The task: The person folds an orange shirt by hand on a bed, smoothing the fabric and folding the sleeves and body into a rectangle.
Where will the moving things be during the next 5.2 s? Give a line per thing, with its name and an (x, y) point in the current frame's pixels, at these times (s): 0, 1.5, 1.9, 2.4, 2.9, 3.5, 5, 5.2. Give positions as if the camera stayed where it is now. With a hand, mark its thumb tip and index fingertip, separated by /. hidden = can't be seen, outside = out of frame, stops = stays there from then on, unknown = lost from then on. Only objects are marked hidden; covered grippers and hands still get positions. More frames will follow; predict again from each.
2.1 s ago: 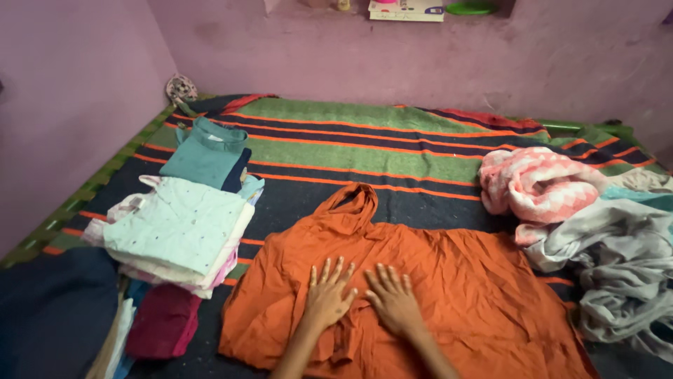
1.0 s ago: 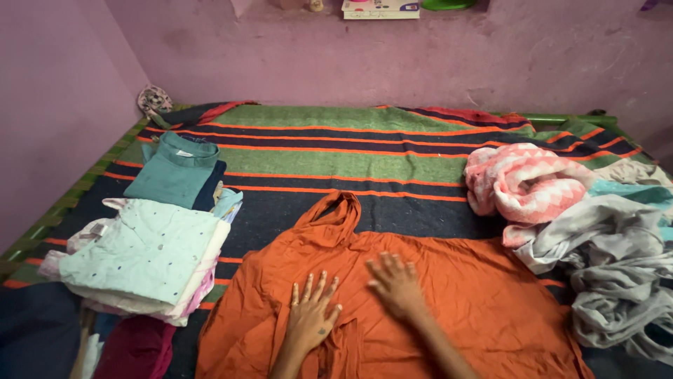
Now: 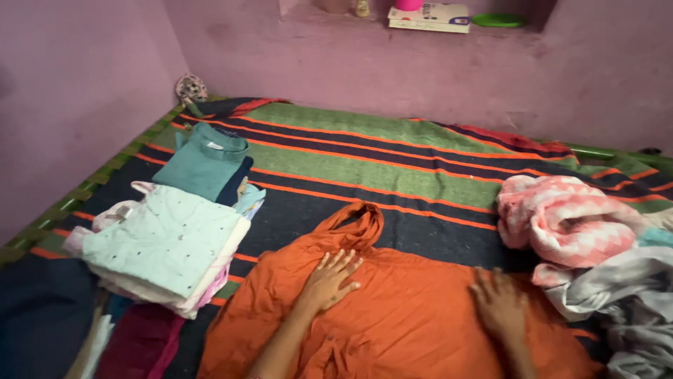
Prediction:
orange shirt: (394, 321) (391, 315) (388, 320) (390, 322) (406, 322) (418, 317) (404, 305) (406, 309)
left hand: (360, 285)/(360, 257) (273, 259)/(259, 263) (294, 293)/(301, 284) (298, 301)/(306, 278) (307, 227)/(303, 220) (312, 163)/(304, 144) (308, 220)/(303, 210) (307, 233)/(301, 224)
right hand: (471, 289)/(480, 267) (330, 295)/(332, 269) (329, 295)/(331, 269) (376, 296)/(379, 270) (484, 304)/(499, 279) (482, 305)/(495, 280) (534, 255)/(537, 253) (539, 271)/(543, 271)

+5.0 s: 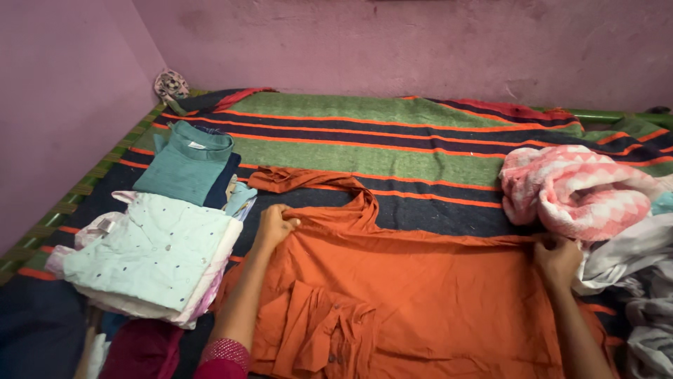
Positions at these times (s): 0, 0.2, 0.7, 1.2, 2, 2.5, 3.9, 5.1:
orange shirt: (405, 300) (406, 305) (407, 342) (400, 347) (404, 347) (400, 338) (403, 351) (407, 346)
left hand: (296, 218)/(290, 208) (296, 232)/(288, 222) (274, 298)/(268, 288) (262, 321)/(265, 283) (364, 360)/(366, 348) (442, 351)/(448, 321) (453, 326)/(450, 305) (460, 345)/(455, 308)
right hand: (539, 236)/(542, 233) (545, 254)/(550, 252) (574, 345)/(578, 338) (566, 371)/(570, 363) (586, 377)/(574, 364) (587, 303)/(593, 311) (489, 310)/(494, 293) (524, 303)/(535, 303)

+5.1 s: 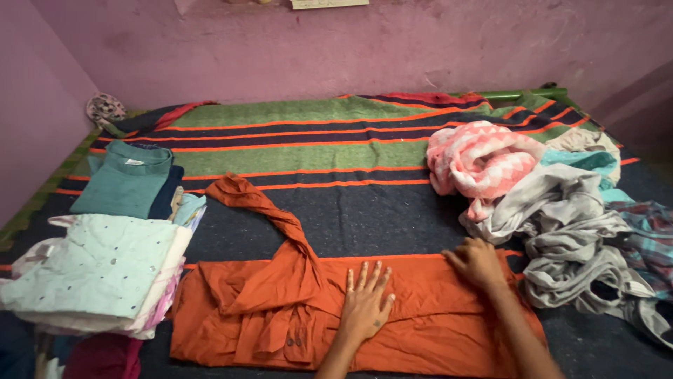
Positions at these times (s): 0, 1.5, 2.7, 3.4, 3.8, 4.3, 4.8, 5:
orange shirt: (352, 308) (355, 317) (345, 312) (347, 312) (338, 317) stops
left hand: (393, 296)/(387, 266) (375, 304)/(370, 282) (215, 270)/(208, 256) (256, 286)/(255, 296) (227, 300)/(229, 306) (240, 324)/(236, 328) (241, 351)/(231, 365) (215, 301)/(207, 302)
right hand: (442, 253)/(452, 251) (482, 280)/(499, 264) (325, 287)/(330, 265) (304, 275)/(319, 260) (319, 278)/(320, 285) (324, 311)/(325, 314) (322, 349)/(324, 339) (333, 309)/(328, 304)

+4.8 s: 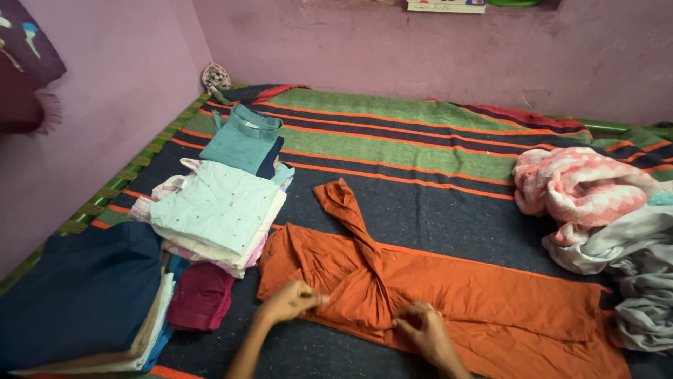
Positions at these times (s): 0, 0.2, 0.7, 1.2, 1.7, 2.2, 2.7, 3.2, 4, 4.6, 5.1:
left hand: (328, 302)/(315, 312) (313, 254)/(302, 254) (299, 229)/(291, 227) (358, 252)/(352, 240) (330, 241)/(315, 221) (354, 271)/(345, 276) (339, 273)/(324, 291) (331, 270)/(332, 269) (341, 280)/(335, 275) (339, 281)/(341, 276) (334, 269)/(320, 250)
right hand: (396, 323)/(399, 315) (415, 289)/(408, 284) (408, 248)/(417, 246) (387, 259)/(392, 239) (416, 269)/(425, 249) (395, 266)/(392, 268) (402, 277)/(400, 279) (413, 281)/(407, 281) (394, 286)/(392, 287) (388, 281)/(380, 301) (391, 286)/(388, 289)

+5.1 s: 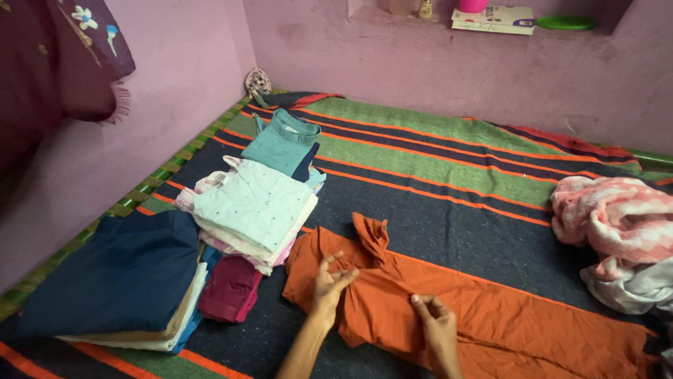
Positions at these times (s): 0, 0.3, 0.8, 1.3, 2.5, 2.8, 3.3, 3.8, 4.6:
left hand: (360, 275)/(348, 255) (356, 275)/(352, 267) (383, 296)/(370, 289) (375, 293)/(380, 293) (360, 274)/(359, 243) (370, 283)/(368, 267) (370, 298)/(374, 264) (362, 286)/(364, 254) (368, 285)/(377, 251)
right hand: (416, 299)/(412, 303) (401, 307)/(395, 303) (410, 295)/(397, 300) (413, 253)/(403, 238) (406, 276)/(405, 252) (402, 304)/(397, 288) (410, 311)/(416, 271) (410, 291)/(397, 293) (412, 269)/(412, 257)

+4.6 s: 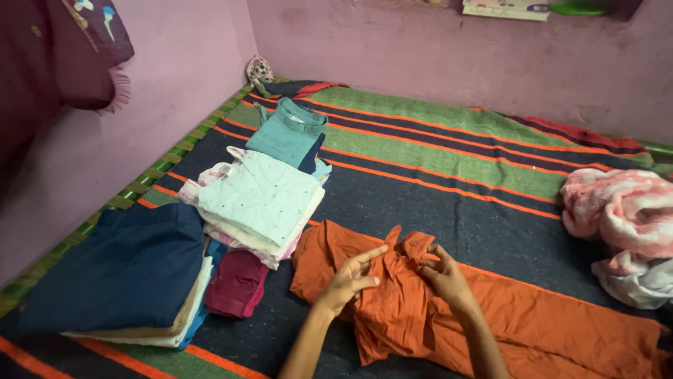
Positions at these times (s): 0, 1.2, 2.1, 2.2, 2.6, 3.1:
left hand: (378, 283)/(386, 248) (371, 262)/(367, 268) (365, 310)/(363, 309) (365, 308)/(360, 313) (377, 281)/(357, 297) (367, 278)/(358, 271)
right hand: (421, 266)/(420, 253) (447, 284)/(446, 287) (439, 313)/(438, 316) (435, 319)/(434, 317) (435, 306)/(432, 313) (430, 305)/(444, 298)

